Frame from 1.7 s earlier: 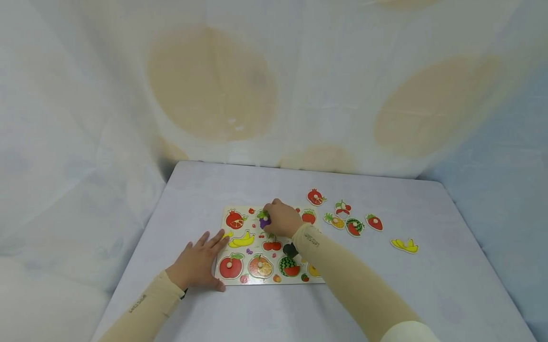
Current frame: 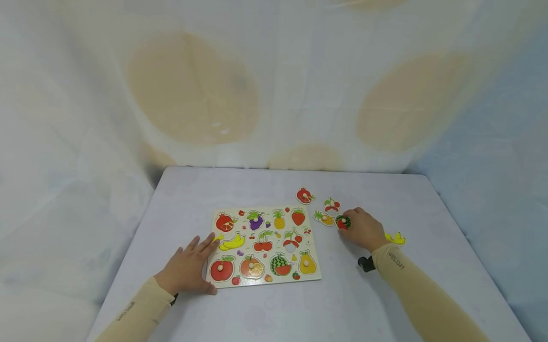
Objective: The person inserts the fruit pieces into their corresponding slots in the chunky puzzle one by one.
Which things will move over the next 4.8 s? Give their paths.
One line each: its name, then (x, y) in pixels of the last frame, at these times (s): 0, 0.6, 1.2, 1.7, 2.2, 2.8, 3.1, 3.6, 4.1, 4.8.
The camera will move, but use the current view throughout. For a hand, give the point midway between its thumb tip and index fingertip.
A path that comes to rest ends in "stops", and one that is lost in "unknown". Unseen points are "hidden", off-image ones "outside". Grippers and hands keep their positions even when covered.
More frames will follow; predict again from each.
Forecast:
watermelon puzzle piece: (343, 222) (343, 222) (344, 223) (345, 225) (343, 228) (314, 239) (298, 248) (285, 260) (281, 266) (281, 266)
right hand: (343, 224) (343, 225) (344, 225) (345, 228) (342, 232) (312, 244) (297, 253) (285, 263) (282, 267) (280, 269)

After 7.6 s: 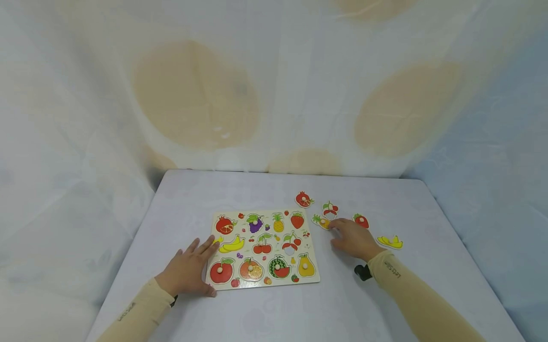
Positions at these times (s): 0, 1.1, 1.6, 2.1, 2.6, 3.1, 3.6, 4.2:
right hand: (331, 236) (319, 226) (320, 228) (319, 229) (320, 230) (322, 230) (325, 233) unknown

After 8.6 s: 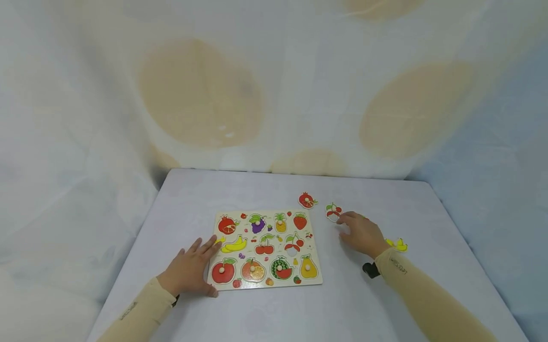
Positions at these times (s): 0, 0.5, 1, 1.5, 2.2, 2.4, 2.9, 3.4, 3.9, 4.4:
strawberry puzzle piece: hidden (365, 223) (364, 223) (359, 223) (360, 223) (360, 223) (359, 224) (353, 223) (332, 219) (308, 218)
right hand: (340, 229) (363, 225) (364, 226) (359, 226) (359, 226) (360, 226) (360, 227) (352, 225) (330, 223) (308, 223)

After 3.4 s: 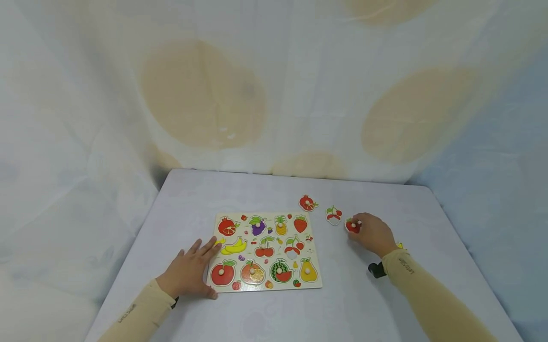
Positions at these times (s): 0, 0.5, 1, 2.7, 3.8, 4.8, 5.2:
strawberry puzzle piece: (353, 226) (332, 222) (309, 221) (300, 223) stops
right hand: (352, 229) (330, 226) (308, 226) (302, 226) (309, 223) (337, 219) (335, 218)

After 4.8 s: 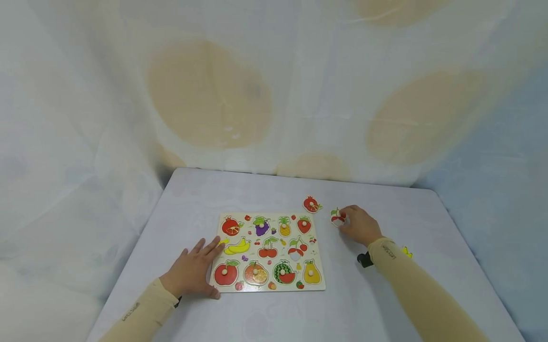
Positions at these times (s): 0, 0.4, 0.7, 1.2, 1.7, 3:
red and white lychee puzzle piece: (337, 217) (337, 216) (338, 216) (338, 216) (338, 218) (336, 228)
right hand: (341, 221) (339, 220) (339, 220) (340, 220) (341, 221) (335, 231)

